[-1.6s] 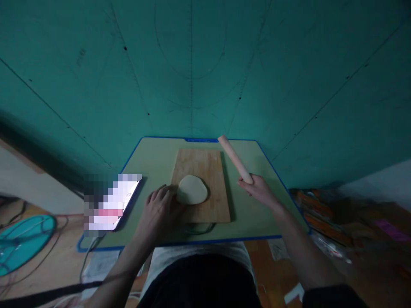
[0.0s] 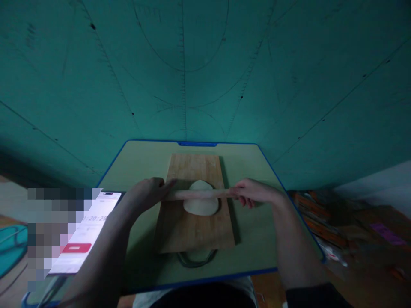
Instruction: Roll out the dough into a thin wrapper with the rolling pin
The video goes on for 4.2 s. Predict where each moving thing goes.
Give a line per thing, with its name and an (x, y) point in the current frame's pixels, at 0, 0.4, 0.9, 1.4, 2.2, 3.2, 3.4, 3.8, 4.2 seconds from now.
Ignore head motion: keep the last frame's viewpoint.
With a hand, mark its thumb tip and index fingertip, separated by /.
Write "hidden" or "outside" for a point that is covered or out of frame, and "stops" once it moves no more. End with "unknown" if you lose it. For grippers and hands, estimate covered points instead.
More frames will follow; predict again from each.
wooden rolling pin: (200, 194) (200, 198) (199, 196) (192, 198) (195, 204) (197, 192) (196, 191) stops
left hand: (173, 183)/(165, 194) (176, 186)/(158, 205) (177, 192)/(165, 197) (208, 223)/(207, 196) (193, 224)/(193, 201) (203, 196)/(198, 179) (203, 191)/(199, 179) (202, 193)/(197, 185) (198, 193)/(199, 187)
right hand: (224, 191)/(237, 201) (225, 202)/(237, 202) (226, 206)/(232, 200) (212, 216)/(207, 186) (207, 232)/(212, 198) (269, 169)/(234, 155) (276, 166)/(238, 153) (238, 177)/(227, 178) (211, 182)/(200, 177)

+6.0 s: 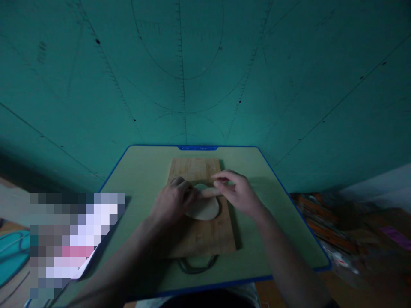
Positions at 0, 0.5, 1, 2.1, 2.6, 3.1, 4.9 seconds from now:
wooden rolling pin: (194, 195) (194, 196) (195, 195) (195, 194) (196, 204) (196, 198) (198, 201)
left hand: (192, 190)/(191, 193) (192, 191)/(191, 196) (193, 190)/(191, 197) (171, 188)/(173, 191) (167, 198)/(164, 208) (167, 198)/(169, 199) (159, 205)/(159, 194)
right hand: (215, 183)/(211, 181) (213, 195)/(207, 191) (214, 191)/(215, 192) (215, 185)/(216, 188) (222, 195)/(226, 200) unknown

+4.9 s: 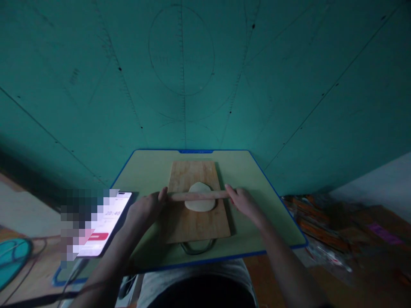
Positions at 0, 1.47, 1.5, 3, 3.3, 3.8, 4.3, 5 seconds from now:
wooden rolling pin: (197, 196) (196, 187) (196, 187) (196, 184) (196, 184) (196, 189) (196, 189) (196, 195)
left hand: (164, 200)/(163, 191) (197, 176)/(194, 167) (197, 176)/(193, 167) (187, 173)/(187, 169) (186, 174)/(186, 174) (188, 179)/(185, 183) (188, 183)/(184, 185) (188, 189)/(184, 190)
right hand: (225, 186)/(227, 201) (200, 178)/(201, 170) (200, 178)/(201, 171) (203, 173)/(203, 171) (204, 175)/(203, 177) (207, 180)/(207, 182) (206, 182)/(207, 183) (206, 190)/(206, 191)

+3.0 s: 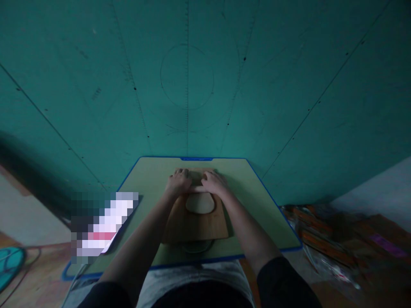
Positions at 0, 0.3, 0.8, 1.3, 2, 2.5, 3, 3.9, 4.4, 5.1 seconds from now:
wooden rolling pin: (196, 189) (196, 189) (197, 193) (197, 193) (196, 198) (196, 197) (197, 194) (196, 192) (198, 209) (197, 190)
left hand: (188, 178)/(188, 175) (188, 179)/(187, 179) (189, 183)/(186, 187) (189, 187)/(185, 190) (189, 192)/(185, 193) (189, 194)/(185, 195) (191, 187)/(186, 188) (193, 184)/(193, 183) (194, 224)/(191, 204) (196, 180)/(189, 173)
right hand: (203, 179)/(203, 177) (204, 180)/(203, 183) (207, 185)/(207, 186) (206, 186)/(207, 188) (206, 193)/(206, 195) (206, 194)/(208, 184) (203, 188)/(206, 180) (204, 181)/(206, 181) (207, 229)/(209, 203) (203, 181)/(206, 173)

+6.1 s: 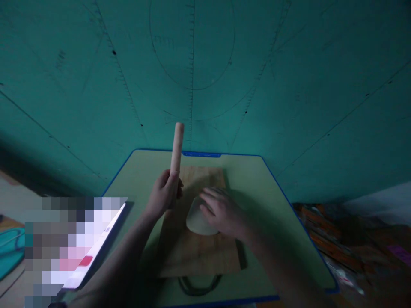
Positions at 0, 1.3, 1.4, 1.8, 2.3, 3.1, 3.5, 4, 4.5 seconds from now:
wooden rolling pin: (176, 160) (179, 165) (179, 165) (180, 165) (182, 165) (182, 165) (190, 169) (196, 217) (197, 196)
left hand: (179, 171)/(177, 178) (182, 174)/(180, 180) (182, 174)/(180, 181) (183, 174)/(181, 181) (184, 175)/(182, 181) (183, 176)/(182, 183) (182, 189)/(182, 186) (193, 220)/(197, 206) (185, 174)/(184, 178)
right hand: (204, 201)/(198, 194) (202, 207)/(201, 192) (206, 203)/(204, 191) (208, 202)/(203, 195) (201, 199)/(198, 198) (203, 199)/(198, 197) (214, 202)/(207, 200) (220, 199)/(215, 194) (215, 165)/(211, 168)

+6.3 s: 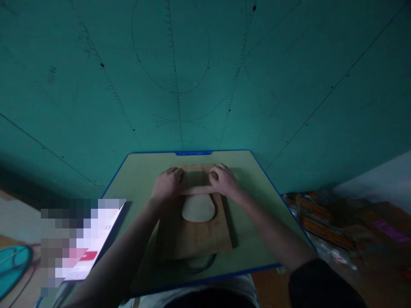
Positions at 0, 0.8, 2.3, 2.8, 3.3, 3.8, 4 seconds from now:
wooden rolling pin: (194, 191) (194, 204) (198, 207) (194, 194) (196, 206) (194, 187) (194, 191)
left hand: (183, 175)/(182, 179) (188, 199)/(185, 191) (193, 220)/(190, 199) (191, 189)/(185, 177) (192, 223)/(188, 201) (191, 176)/(182, 172) (191, 184)/(183, 176)
right hand: (210, 176)/(208, 175) (211, 194)/(213, 182) (214, 207)/(213, 189) (206, 186)/(209, 176) (212, 215)/(215, 193) (203, 173)/(206, 170) (204, 181)/(209, 172)

